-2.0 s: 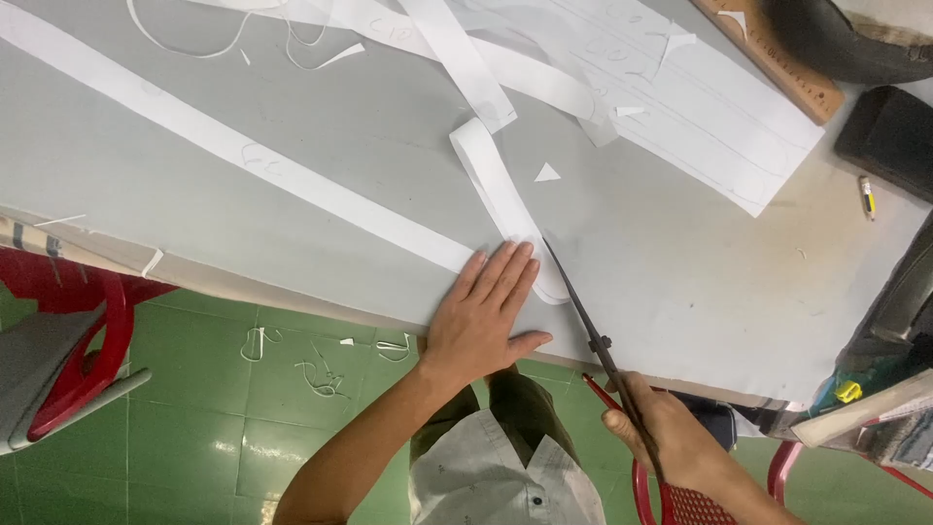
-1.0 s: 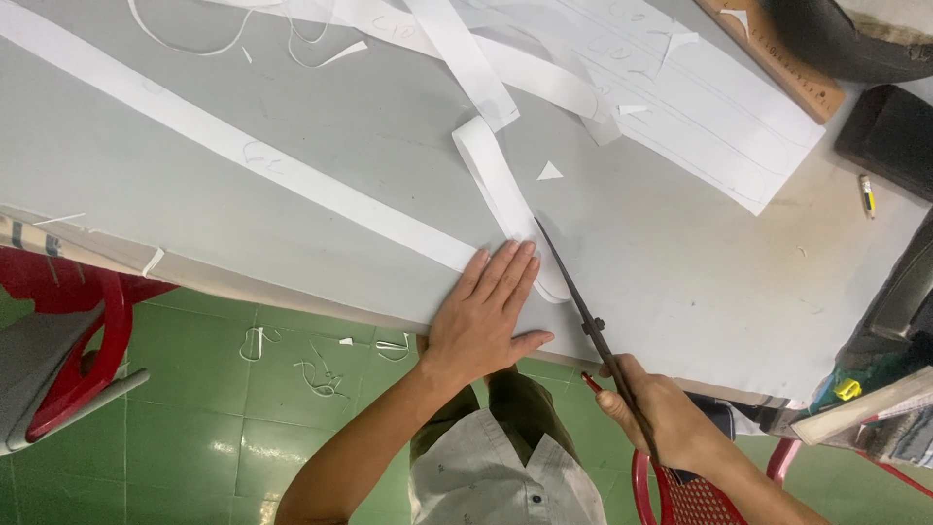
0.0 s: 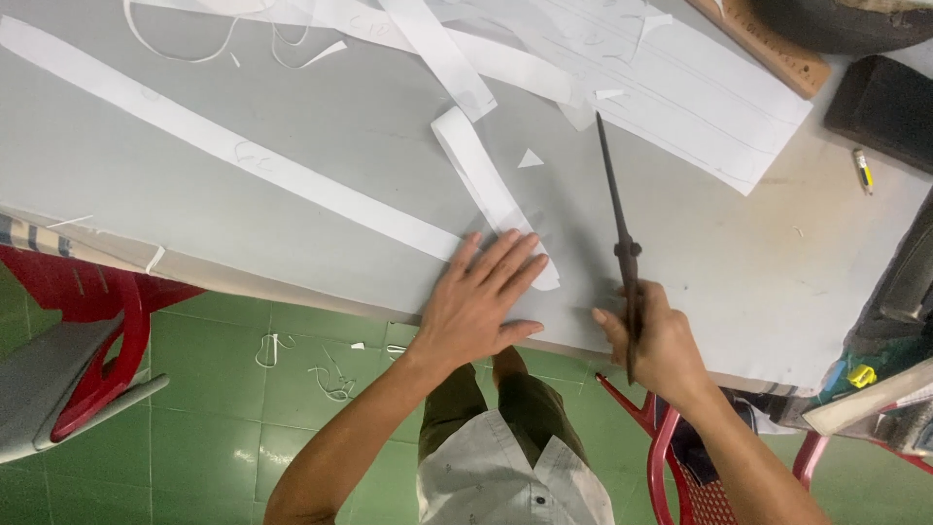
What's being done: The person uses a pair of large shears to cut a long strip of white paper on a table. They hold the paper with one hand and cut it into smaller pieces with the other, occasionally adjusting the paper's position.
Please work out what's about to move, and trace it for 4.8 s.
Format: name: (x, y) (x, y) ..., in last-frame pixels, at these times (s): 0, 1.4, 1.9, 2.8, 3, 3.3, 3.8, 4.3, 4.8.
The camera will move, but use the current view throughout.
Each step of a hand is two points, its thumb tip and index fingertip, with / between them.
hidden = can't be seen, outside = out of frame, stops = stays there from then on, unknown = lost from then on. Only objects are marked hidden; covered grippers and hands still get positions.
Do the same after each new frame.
large dark metal shears: (627, 249) (594, 210) (594, 210) (615, 400) (608, 400) (595, 378) (595, 376) (597, 376) (601, 371)
left hand: (548, 330)/(548, 257) (533, 316)/(521, 242) (532, 318)/(522, 248) (546, 338)/(540, 272) stops
right hand: (595, 318)/(622, 300) (550, 284)/(604, 265) (547, 283)/(605, 262) (625, 482)/(625, 430) (623, 473)/(604, 444) (603, 454)/(593, 434) (597, 447)/(595, 433) (600, 446)/(599, 426) (607, 441)/(602, 426)

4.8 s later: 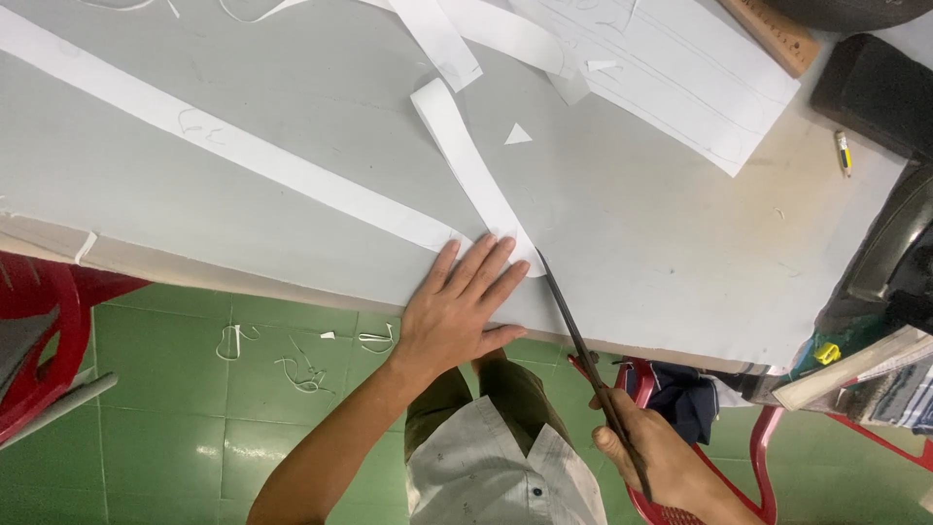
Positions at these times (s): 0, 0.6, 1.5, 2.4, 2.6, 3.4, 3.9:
large dark metal shears: (588, 359) (588, 354) (590, 349) (666, 299) (730, 281) outside outside
folded white paper strip: (475, 178) (475, 177) (476, 178) (432, 228) (436, 254) (843, 437) outside
left hand: (534, 328)/(527, 260) (533, 327)/(527, 259) (532, 329)/(528, 257) (487, 280)/(497, 267) (527, 303)/(507, 294) outside/(840, 480) unknown
right hand: (596, 430)/(588, 414) (597, 426)/(601, 422) (601, 423)/(590, 403) (637, 394)/(642, 364) (667, 381)/(685, 345) (883, 454)/outside outside

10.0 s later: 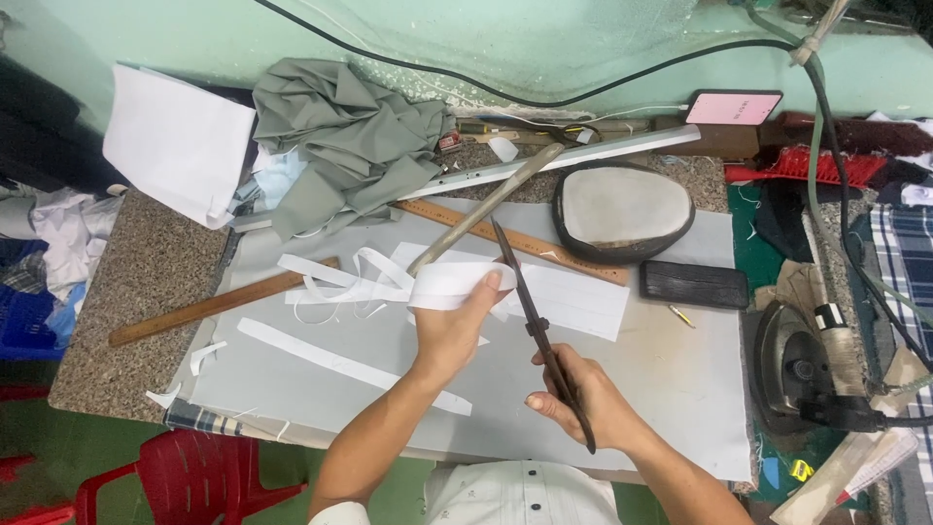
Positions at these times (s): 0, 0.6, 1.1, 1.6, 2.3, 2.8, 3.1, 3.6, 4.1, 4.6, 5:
folded white paper strip: (459, 283) (460, 279) (459, 275) (459, 273) (458, 270) (454, 267) (454, 266) stops
left hand: (494, 275)/(494, 274) (496, 274)/(494, 272) (496, 274)/(496, 274) (497, 275)/(490, 286) (499, 275)/(491, 290) (496, 277)/(490, 288) (495, 278)/(485, 294) (494, 279)/(481, 293) (492, 280)/(472, 296) (492, 280)/(471, 298) (491, 282)/(456, 300)

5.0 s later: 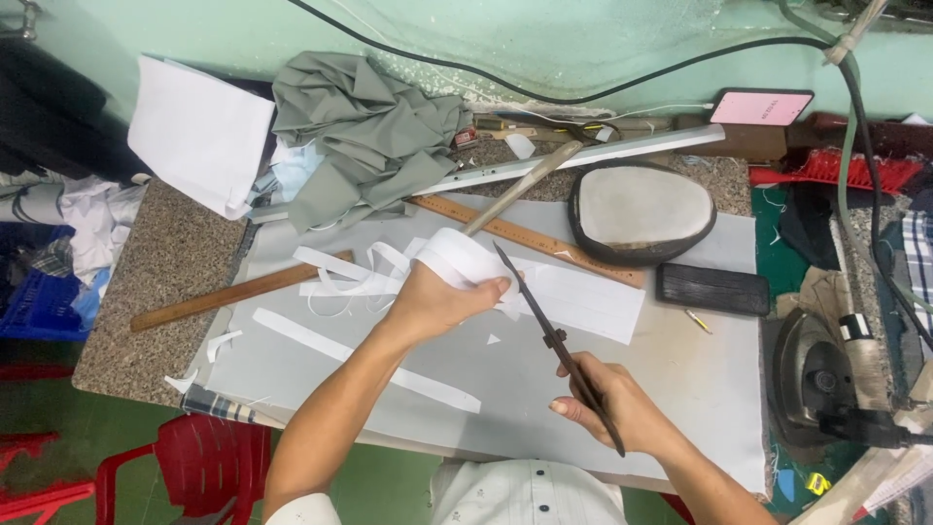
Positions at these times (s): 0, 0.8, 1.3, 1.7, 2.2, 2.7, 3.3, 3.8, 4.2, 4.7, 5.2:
large dark metal shears: (554, 338) (552, 340) (597, 282) (605, 261) (620, 261) (629, 260) (534, 331) stops
folded white paper strip: (465, 260) (465, 259) (485, 297) (514, 317) (495, 332) (497, 328) (449, 287) (450, 283) (453, 287) (463, 290) (463, 290)
left hand: (505, 283)/(470, 300) (501, 283)/(472, 296) (513, 285)/(540, 268) (517, 314)/(524, 259) (522, 319)/(532, 317) (542, 323)/(540, 316) (488, 276)/(489, 246) (483, 273)/(490, 267) (481, 275)/(492, 265) (494, 281)/(502, 269) (495, 279)/(502, 271)
right hand: (553, 405)/(560, 382) (552, 405)/(561, 383) (559, 361)/(567, 327) (538, 337)/(559, 311) (548, 339)/(572, 308) (547, 337)/(575, 304) (537, 411)/(523, 366) (538, 418)/(522, 370) (525, 406)/(529, 380) (519, 415)/(521, 360) (521, 406)/(528, 371)

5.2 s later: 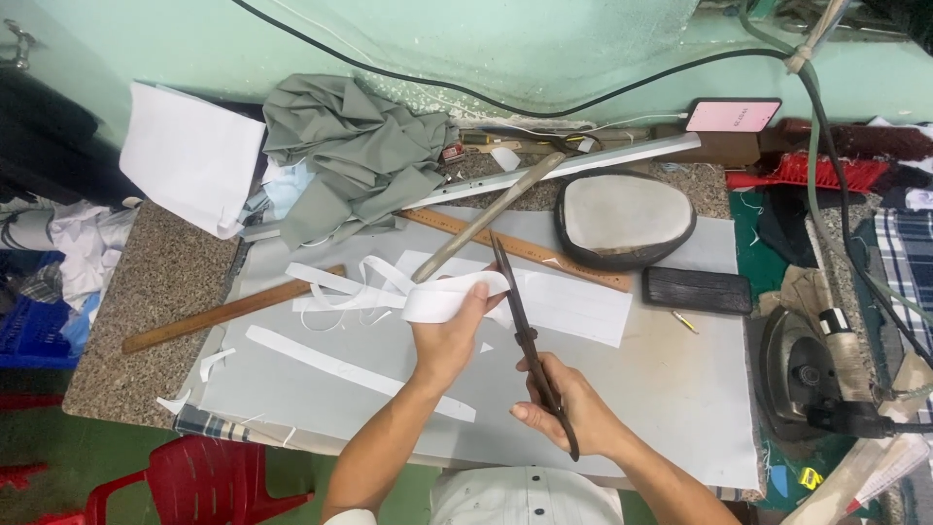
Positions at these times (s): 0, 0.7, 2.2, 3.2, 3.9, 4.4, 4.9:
left hand: (482, 284)/(489, 277) (481, 285)/(486, 278) (482, 286)/(484, 286) (482, 286)/(483, 291) (482, 285)/(483, 298) (481, 287)/(470, 309) (480, 287)/(471, 302)
right hand: (513, 409)/(519, 375) (513, 403)/(520, 376) (521, 401)/(529, 378) (525, 400)/(533, 378) stops

